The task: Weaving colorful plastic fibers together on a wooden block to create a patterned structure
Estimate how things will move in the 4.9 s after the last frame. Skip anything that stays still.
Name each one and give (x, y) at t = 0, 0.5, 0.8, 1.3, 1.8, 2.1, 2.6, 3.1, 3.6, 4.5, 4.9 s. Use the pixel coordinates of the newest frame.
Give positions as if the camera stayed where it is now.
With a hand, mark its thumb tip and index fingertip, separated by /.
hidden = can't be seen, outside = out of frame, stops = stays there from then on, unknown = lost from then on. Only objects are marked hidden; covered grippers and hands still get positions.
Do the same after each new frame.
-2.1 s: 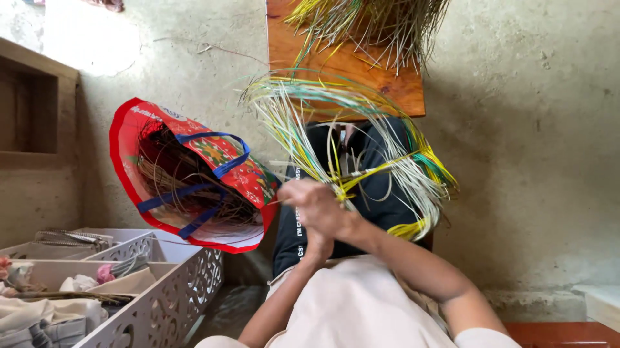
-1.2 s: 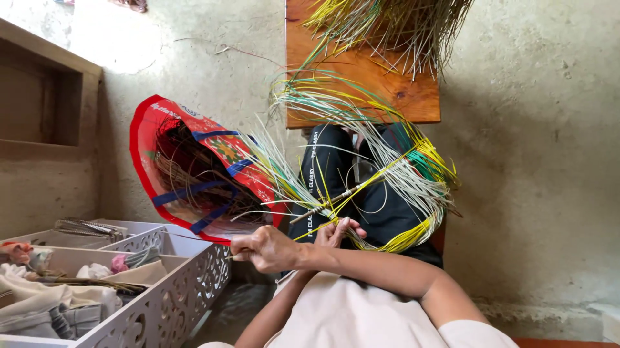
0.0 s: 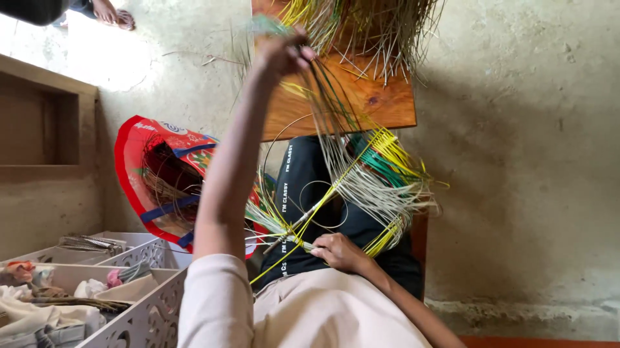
bundle of white, yellow and green plastic fibers: (364, 178) (366, 181) (362, 180) (357, 180) (355, 181) (353, 178) (351, 180) (355, 180) (348, 178) (354, 176) (350, 172)
left hand: (298, 40)/(310, 43) (211, 29)/(192, 9) (332, 183)/(328, 178) (338, 196)/(332, 185) (336, 195)/(338, 190) (336, 193)/(337, 187) (334, 186)/(335, 187) (337, 189)/(336, 190) (337, 188)/(336, 186) (342, 189)/(341, 187) (339, 186)/(341, 183)
right hand: (315, 252)/(316, 250) (313, 252)/(315, 256) (311, 255)/(313, 253) (343, 209)/(347, 200) (345, 198)/(344, 199) (335, 183)/(332, 184) (332, 190)/(335, 189) (352, 190)/(360, 196) (327, 187)/(320, 181) (350, 184)/(358, 186) (334, 186)/(337, 177)

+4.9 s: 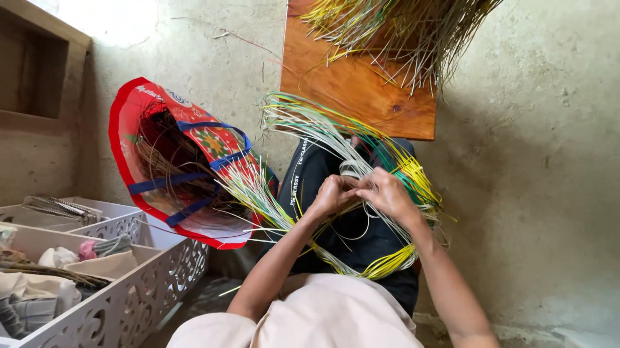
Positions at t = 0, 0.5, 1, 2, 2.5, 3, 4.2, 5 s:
right hand: (359, 193)/(363, 184) (373, 201)/(378, 201) (370, 192)/(375, 195) (373, 198)/(379, 200) (362, 179)/(356, 177) (360, 188)/(364, 181) (360, 184)/(360, 186) (375, 196)/(385, 197)

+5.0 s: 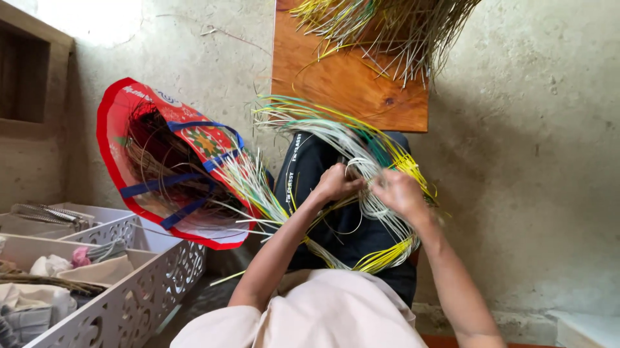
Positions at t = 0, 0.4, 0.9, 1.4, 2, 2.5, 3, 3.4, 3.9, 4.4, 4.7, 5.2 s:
left hand: (366, 185)/(353, 187) (367, 185)/(359, 186) (367, 183)/(365, 180) (364, 179)/(355, 182) (365, 180)/(360, 182) (367, 182)/(357, 181) (367, 177)/(364, 174) (370, 177)/(358, 177) (367, 184)/(358, 180) stops
right hand: (371, 190)/(381, 191) (373, 179)/(374, 181) (366, 169)/(368, 160) (365, 188)/(368, 184) (378, 187)/(388, 190) (358, 176)/(362, 182) (365, 175)/(372, 171) (369, 185)/(374, 177) (373, 194)/(376, 185) (369, 188)/(377, 189) (371, 180)/(374, 182) (378, 184)/(370, 165)

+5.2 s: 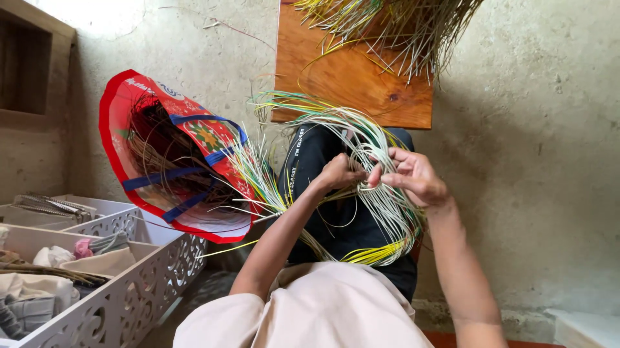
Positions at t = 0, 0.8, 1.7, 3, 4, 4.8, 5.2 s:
right hand: (381, 179)/(373, 161) (381, 166)/(383, 160) (373, 170)/(378, 178) (375, 187)/(387, 190) (365, 181)/(378, 183) (364, 166)/(372, 165) (370, 177)/(381, 177)

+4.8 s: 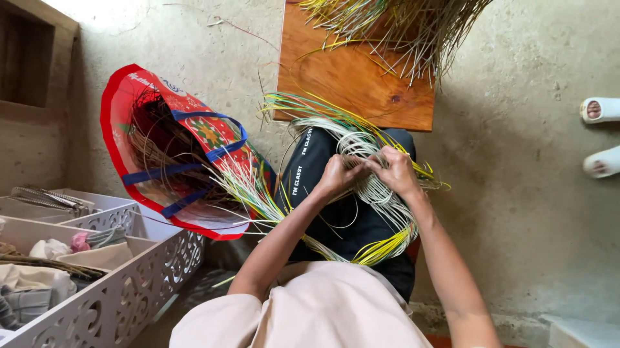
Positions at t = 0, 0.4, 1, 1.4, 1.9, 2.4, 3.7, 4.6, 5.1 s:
right hand: (365, 166)/(373, 165) (370, 178)/(382, 177) (373, 167)/(385, 176) (355, 161)/(365, 160) (364, 173)/(370, 169) (371, 173)/(379, 175) (368, 161)/(374, 174) (379, 179)/(396, 181) (356, 158)/(363, 154)

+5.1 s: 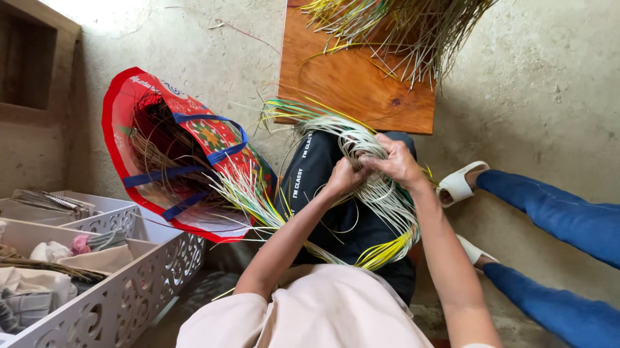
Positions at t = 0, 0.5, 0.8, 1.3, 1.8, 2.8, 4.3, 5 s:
left hand: (373, 171)/(366, 174) (370, 169)/(367, 172) (371, 169)/(367, 173) (375, 169)/(370, 171) (374, 170)/(369, 172) (371, 164)/(368, 169) (380, 166)/(370, 162) (381, 166)/(375, 163)
right hand: (357, 160)/(365, 157) (376, 170)/(386, 172) (382, 176)/(398, 176) (364, 159)/(367, 153) (382, 173)/(387, 174) (366, 171)/(375, 163) (375, 161)/(378, 159) (387, 173)/(400, 177)

